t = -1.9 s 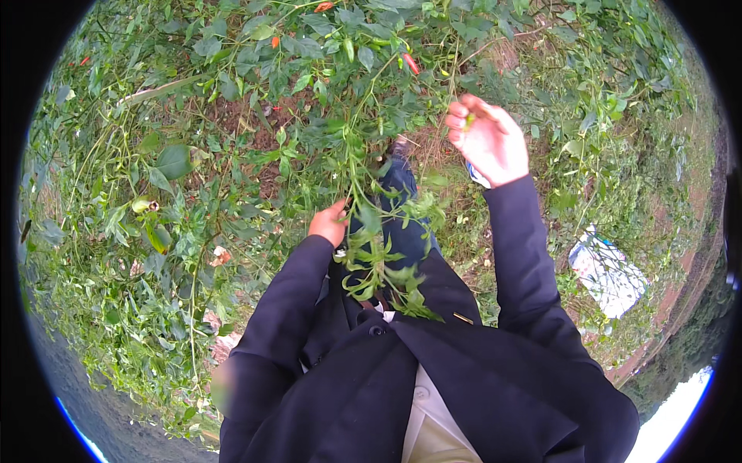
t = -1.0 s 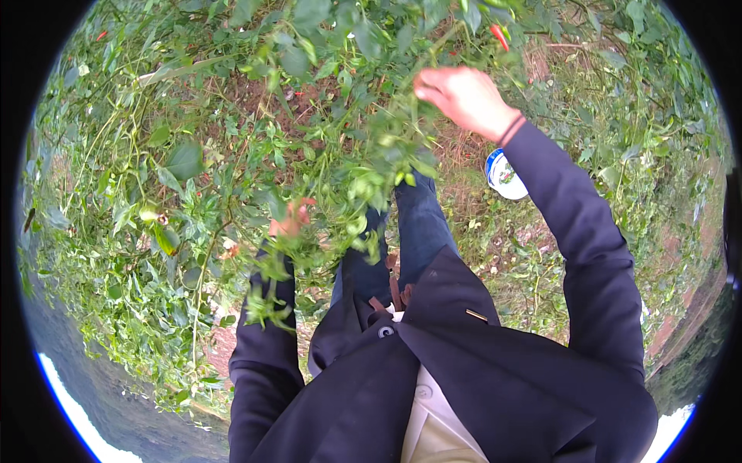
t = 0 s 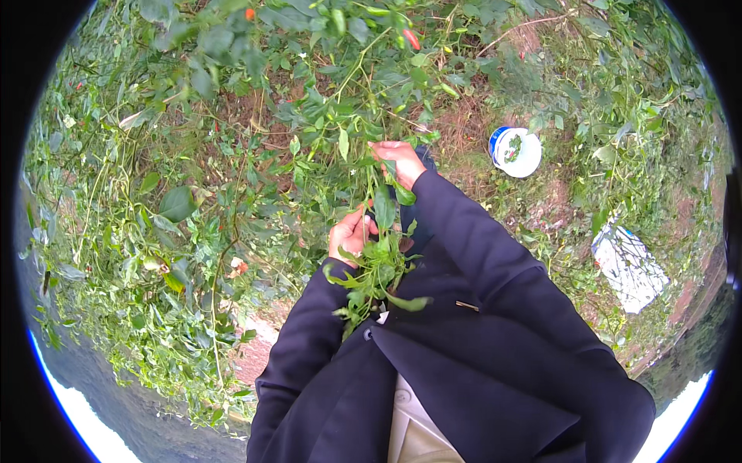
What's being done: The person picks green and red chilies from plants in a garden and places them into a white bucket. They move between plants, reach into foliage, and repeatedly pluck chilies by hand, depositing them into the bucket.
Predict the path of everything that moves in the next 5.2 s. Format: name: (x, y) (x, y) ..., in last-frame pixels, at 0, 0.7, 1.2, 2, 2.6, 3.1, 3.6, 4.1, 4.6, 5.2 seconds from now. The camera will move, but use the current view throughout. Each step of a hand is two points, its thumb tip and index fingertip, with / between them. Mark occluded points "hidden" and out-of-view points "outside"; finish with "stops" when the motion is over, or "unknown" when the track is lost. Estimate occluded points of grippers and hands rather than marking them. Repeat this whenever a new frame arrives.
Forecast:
long leafy chili branch: (378, 237) (355, 227) (316, 195) (406, 224) (364, 210) hidden hidden hidden hidden hidden
left hand: (364, 216)/(369, 200) (338, 210)/(347, 194) (307, 197)/(332, 170) (388, 217)/(400, 213) (381, 253)/(384, 239) (336, 240)/(333, 225) (385, 189)/(387, 181) (346, 203)/(349, 201) (365, 198)/(367, 196) (363, 159)/(366, 157)
right hand: (373, 147)/(367, 143) (398, 143)/(393, 141) (503, 342)/(501, 335) (563, 272)/(567, 265) (572, 265)/(567, 257) (496, 251)/(492, 248) (384, 130)/(384, 136) (361, 122)/(362, 125) (355, 110)/(355, 111) (352, 103)/(355, 106)

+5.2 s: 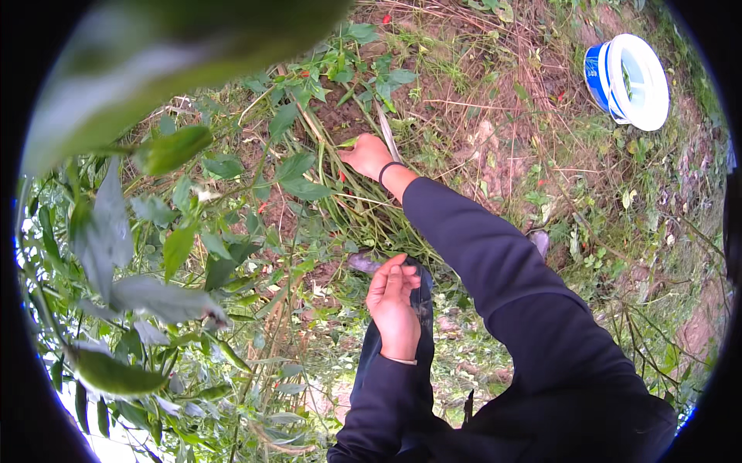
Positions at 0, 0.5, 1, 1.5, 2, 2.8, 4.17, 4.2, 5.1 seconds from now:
small red chili: (342, 176) (342, 176) (343, 178) (364, 142) (488, 215) hidden hidden hidden hidden
left hand: (393, 267)/(399, 256) (405, 255)/(412, 244) (402, 251)/(407, 242) (395, 249)/(399, 239) (466, 223)/(457, 207) (293, 242)/(279, 239) (309, 235)/(304, 231) (311, 234)/(306, 231) (331, 213)/(336, 220)
right hand: (340, 158)/(353, 158) (344, 165)/(350, 166) (340, 163)/(347, 172) (375, 144)/(380, 141) (472, 204)/(467, 215) (439, 242)/(438, 245) (343, 228)/(348, 229) (334, 230)/(342, 229) (353, 224)/(353, 221)

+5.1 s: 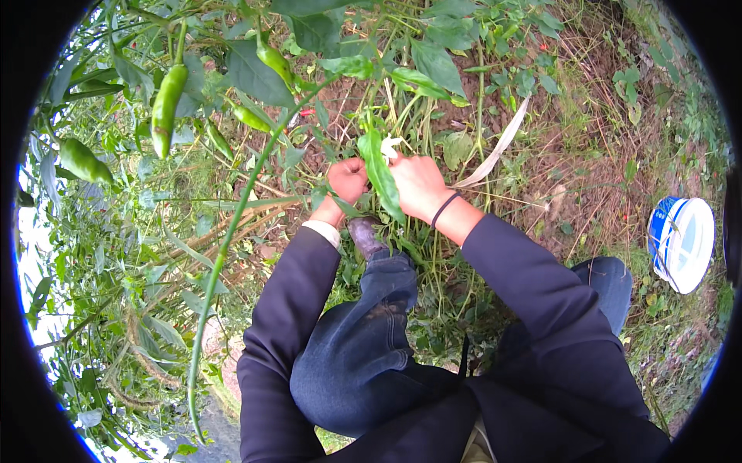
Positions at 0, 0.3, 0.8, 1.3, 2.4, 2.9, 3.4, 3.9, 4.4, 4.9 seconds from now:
small green chili: hidden hidden hidden hidden hidden (325, 199) (353, 202) (390, 206) (394, 200) hidden
brownish green chili: hidden hidden hidden hidden (445, 171) (437, 173) (430, 184) (455, 190) (418, 234) hidden
left hand: (374, 163)/(373, 174) (352, 160)/(356, 158) (313, 187)/(322, 191) (321, 183)/(325, 186) (389, 180)/(392, 180) (304, 186)/(327, 186) (388, 233)/(385, 228) (376, 201)/(398, 204) (379, 193)/(393, 188) (407, 202)/(409, 223)
right hand: (391, 186)/(392, 184) (440, 119)/(443, 119) (519, 185)/(506, 194) (508, 192)/(501, 199) (422, 173)/(421, 151) (409, 177)/(410, 173) (401, 185)/(408, 177) (427, 190)/(432, 181) (405, 233)/(426, 237) (430, 247)/(446, 251)

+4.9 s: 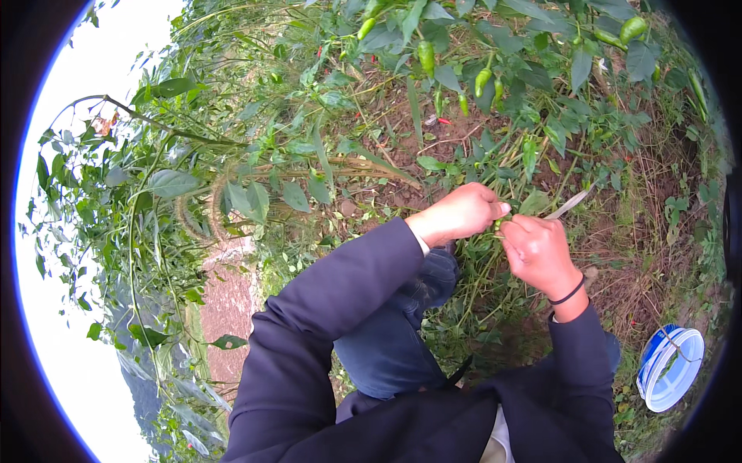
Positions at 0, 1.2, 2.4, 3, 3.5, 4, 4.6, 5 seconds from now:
small green chili: hidden (545, 219) (521, 256) hidden hidden hidden hidden hidden
brownish green chili: hidden (588, 262) hidden hidden (617, 210) (634, 264) (621, 268) (607, 269)
thin chili branch with sparse leaves: hidden hidden (583, 141) (593, 164) (621, 163) (649, 200) (640, 209) (627, 189)
dark green chili: hidden hidden hidden (566, 191) (591, 211) (591, 211) (590, 266) (558, 288)
left hand: (505, 204)/(499, 219) (535, 207)/(554, 209) (537, 233)/(546, 241) (535, 168)/(536, 178) (609, 171)/(603, 182) (637, 215)/(631, 226) (627, 230)/(617, 242) (613, 209)/(607, 223)
right hand: (508, 236)/(517, 242) (572, 260)/(566, 248) (579, 152)/(576, 164) (581, 177)/(576, 183) (607, 195)/(601, 202) (624, 240)/(627, 238) (613, 258)/(604, 259) (571, 293)/(577, 294)

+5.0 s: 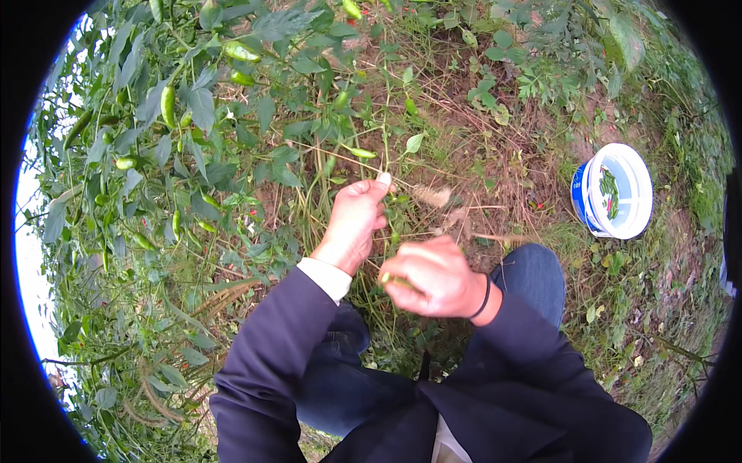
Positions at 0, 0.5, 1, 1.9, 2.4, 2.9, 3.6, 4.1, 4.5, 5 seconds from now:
brownish green chili: (423, 223) (408, 240) (423, 222) hidden hidden hidden hidden hidden hidden hidden
thin chili branch with sparse leaves: (386, 145) (387, 138) (378, 133) (439, 155) (464, 143) (461, 147) (453, 158) (440, 123) (361, 124) (361, 124)
light green chili: (343, 99) (343, 99) (343, 99) (477, 119) (469, 145) hidden hidden hidden hidden hidden
left hand: (387, 173)/(392, 189) (383, 166)/(390, 184) (365, 162)/(378, 183) (455, 190)/(453, 205) (462, 198)/(461, 205) (480, 195)/(478, 203) (486, 200)/(482, 205) (486, 201)/(481, 201) (367, 171)/(352, 158) (290, 95)/(281, 90)
right hand: (392, 280)/(397, 276) (387, 248)/(398, 244) (413, 218)/(415, 208) (451, 108)/(466, 114) (449, 133)/(471, 132) (670, 153)/(670, 154) (448, 139)/(444, 122) (443, 192)/(442, 181) (360, 387)/(331, 382) (392, 243)/(382, 240)

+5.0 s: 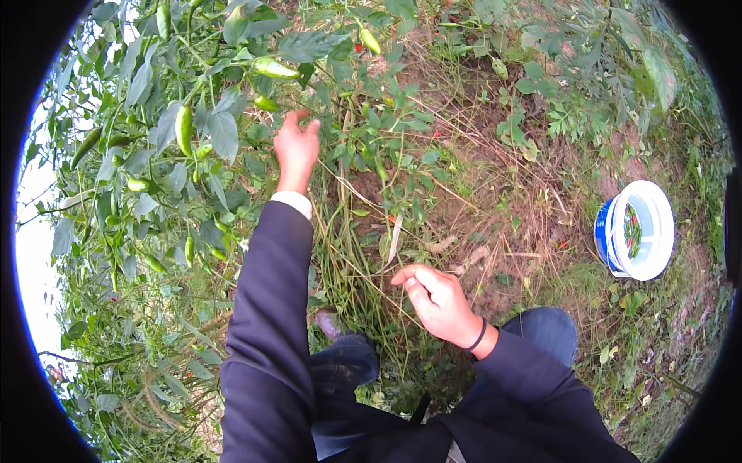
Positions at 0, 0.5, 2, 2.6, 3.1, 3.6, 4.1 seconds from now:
thin chili branch with sparse leaves: (392, 168) (392, 168) (392, 168) (428, 191) (447, 175) (445, 175) (455, 188)
left hand: (315, 120)/(305, 114) (334, 123)/(338, 133) (344, 155)/(342, 165) (396, 224)/(387, 218) (279, 118)/(273, 120) (276, 124)/(271, 126) (348, 187)/(358, 192)
right hand: (412, 285)/(402, 281) (417, 286)/(409, 281) (410, 284)/(403, 283) (419, 238)/(418, 224) (437, 214)/(429, 222) (437, 217)/(429, 225) (440, 221)/(431, 229)

